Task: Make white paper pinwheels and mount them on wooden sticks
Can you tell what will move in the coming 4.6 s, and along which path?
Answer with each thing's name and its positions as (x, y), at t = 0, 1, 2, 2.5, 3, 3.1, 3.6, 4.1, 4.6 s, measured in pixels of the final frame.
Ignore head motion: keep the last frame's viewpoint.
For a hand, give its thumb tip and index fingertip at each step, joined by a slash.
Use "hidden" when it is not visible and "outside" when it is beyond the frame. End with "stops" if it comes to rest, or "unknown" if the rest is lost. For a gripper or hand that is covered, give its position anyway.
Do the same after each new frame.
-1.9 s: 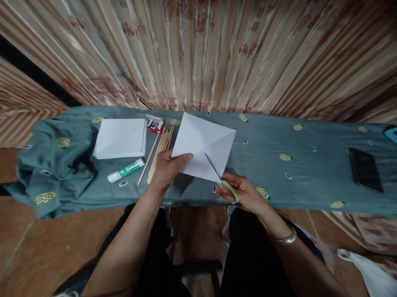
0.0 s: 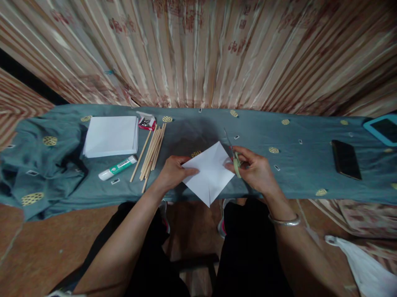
creased white paper square: (210, 172) (182, 134) (183, 132) (183, 133) (183, 133) (183, 132) (183, 134) (189, 138) (188, 136)
green-handled scissors: (234, 157) (226, 156) (210, 173) stops
left hand: (199, 171)/(197, 168) (179, 143)/(169, 132) (181, 143)/(171, 133) (182, 143)/(170, 131) (182, 144)/(168, 130) (181, 144)/(168, 130) (182, 144)/(168, 130) (188, 147)/(178, 135) (186, 146)/(177, 135)
right hand: (226, 167)/(228, 150) (219, 159)/(215, 156) (210, 182)/(201, 177) (210, 186)/(202, 178) (207, 186)/(201, 178) (207, 186)/(201, 178) (207, 189)/(201, 179) (208, 185)/(201, 178) (206, 185)/(201, 177)

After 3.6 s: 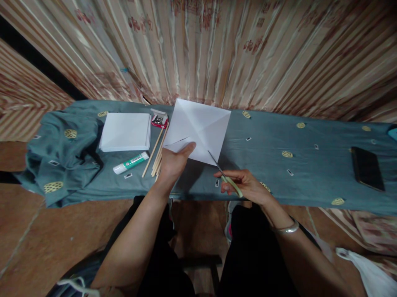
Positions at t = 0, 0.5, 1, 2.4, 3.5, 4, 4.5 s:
creased white paper square: (197, 132) (203, 136) (202, 134) (207, 139) (198, 134) (213, 136) (227, 138)
green-handled scissors: (223, 175) (224, 175) (223, 173) (227, 175) (227, 177) (264, 146) (258, 143)
left hand: (196, 142)/(182, 127) (201, 145)/(192, 133) (200, 145)/(191, 133) (207, 149)/(198, 137) (198, 144)/(191, 137) unknown
right hand: (220, 189)/(212, 178) (221, 185)/(213, 177) (218, 185)/(212, 177) (219, 186)/(223, 186) (229, 191)/(220, 183) (267, 150)/(249, 146) (243, 146)/(245, 144)

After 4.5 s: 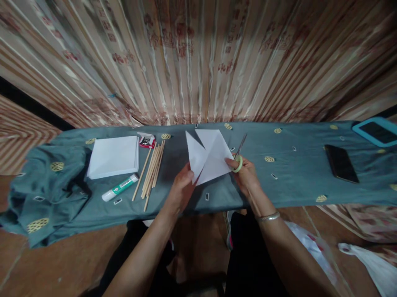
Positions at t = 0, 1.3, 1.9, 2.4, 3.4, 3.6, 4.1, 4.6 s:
creased white paper square: (208, 155) (176, 144) (185, 148) stops
green-handled scissors: (238, 156) (216, 188) stops
left hand: (199, 172)/(203, 163) (172, 153)/(168, 145) (180, 156)/(179, 150) (181, 155)/(180, 150) stops
right hand: (225, 160)/(227, 157) (212, 196)/(207, 192) (209, 199)/(206, 194) (211, 201)/(207, 195) (212, 200)/(208, 195) stops

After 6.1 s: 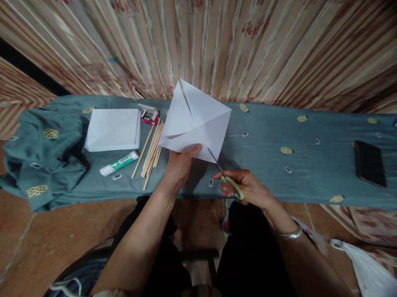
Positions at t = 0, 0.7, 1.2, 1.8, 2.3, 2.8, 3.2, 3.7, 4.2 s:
creased white paper square: (196, 125) (201, 127) (204, 130) (206, 132) stops
left hand: (205, 145)/(195, 128) (208, 149)/(197, 133) (210, 151)/(200, 135) (211, 152)/(202, 136) (212, 153)/(202, 138) (213, 154)/(205, 140) stops

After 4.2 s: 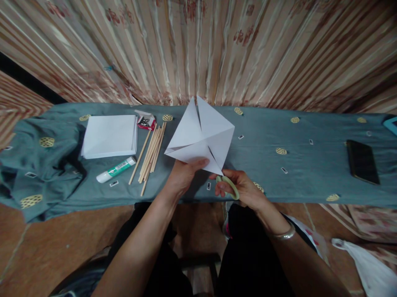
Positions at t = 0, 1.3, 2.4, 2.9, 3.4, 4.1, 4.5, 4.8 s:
creased white paper square: (202, 138) (202, 137) (212, 153) (220, 143) (198, 147) (180, 131) (186, 134) (188, 134)
green-handled scissors: (223, 177) (223, 177) (259, 143) (251, 142) (232, 149) (219, 179) stops
left hand: (210, 160)/(203, 146) (210, 161)/(203, 145) (212, 173)/(210, 161) (198, 157)/(206, 153) (205, 157)/(195, 142) (187, 143)/(169, 125) (196, 145)/(176, 124) (195, 146)/(178, 126)
right hand: (212, 187)/(210, 182) (213, 189)/(213, 183) (244, 149)/(245, 144) (233, 146)/(237, 144) (217, 151)/(220, 148) (211, 190)/(210, 185) stops

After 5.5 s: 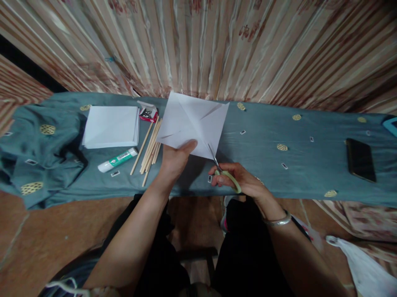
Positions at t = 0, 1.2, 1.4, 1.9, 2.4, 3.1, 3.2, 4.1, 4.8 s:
creased white paper square: (193, 125) (191, 124) (191, 124) (195, 128) (194, 127) (198, 130) (198, 130) (201, 134) (202, 134)
left hand: (201, 138)/(184, 119) (195, 139)/(184, 123) (195, 139)/(186, 124) (200, 143)/(193, 130) (199, 143)/(191, 131) (201, 146)/(194, 133) (201, 146)/(194, 133) (204, 150)/(198, 141) (204, 151)/(198, 143)

